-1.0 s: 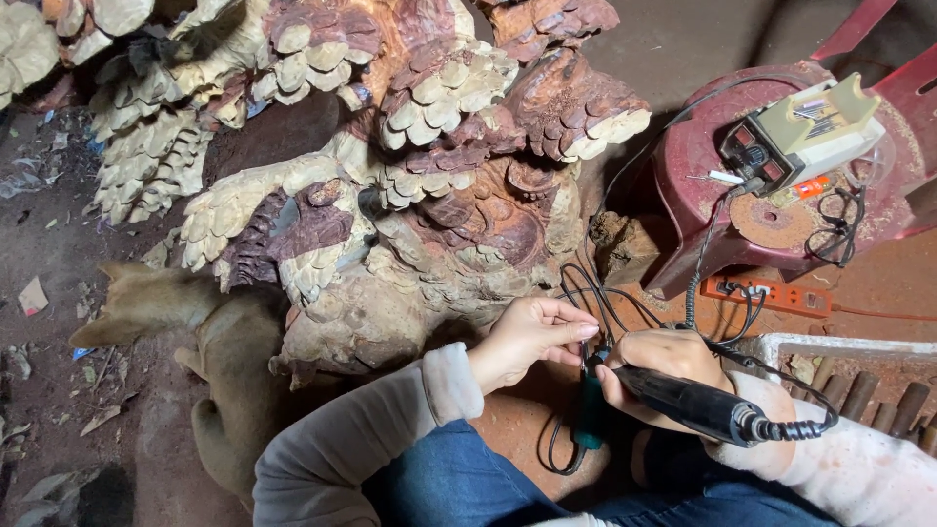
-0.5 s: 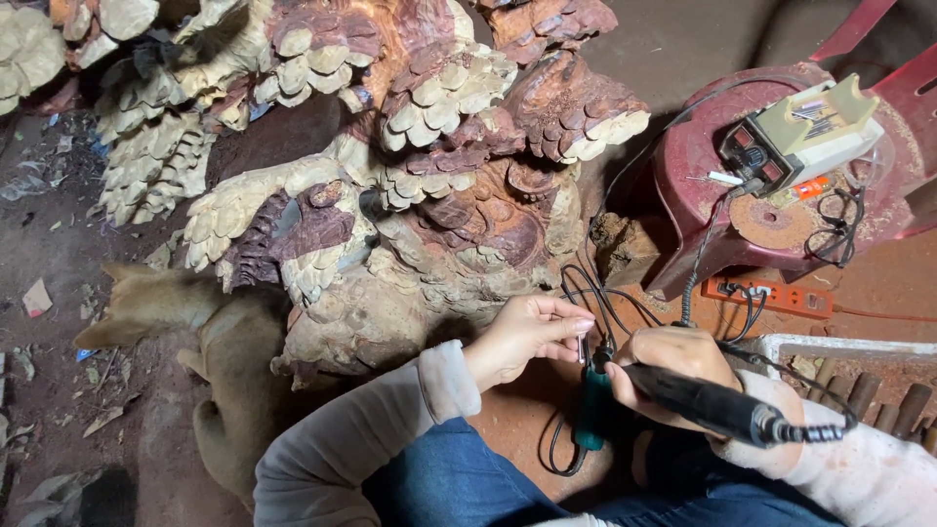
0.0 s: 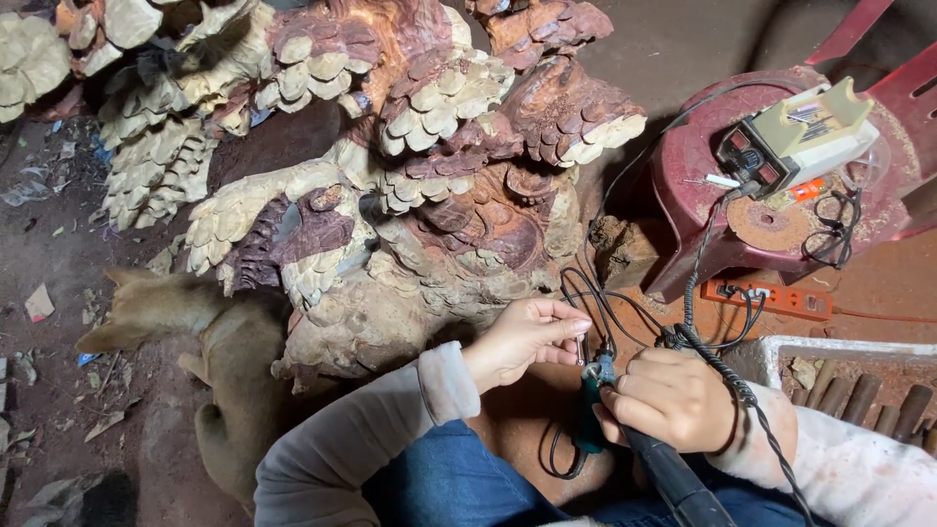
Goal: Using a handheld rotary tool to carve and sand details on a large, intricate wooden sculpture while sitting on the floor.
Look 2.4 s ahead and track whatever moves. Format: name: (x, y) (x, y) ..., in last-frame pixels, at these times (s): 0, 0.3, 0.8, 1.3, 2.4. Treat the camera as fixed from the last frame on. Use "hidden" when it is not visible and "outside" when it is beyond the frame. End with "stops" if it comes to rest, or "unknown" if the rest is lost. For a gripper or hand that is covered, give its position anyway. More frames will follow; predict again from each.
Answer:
black rotary tool handpiece: (668, 474) (665, 474) (677, 467) (681, 464) (695, 451)

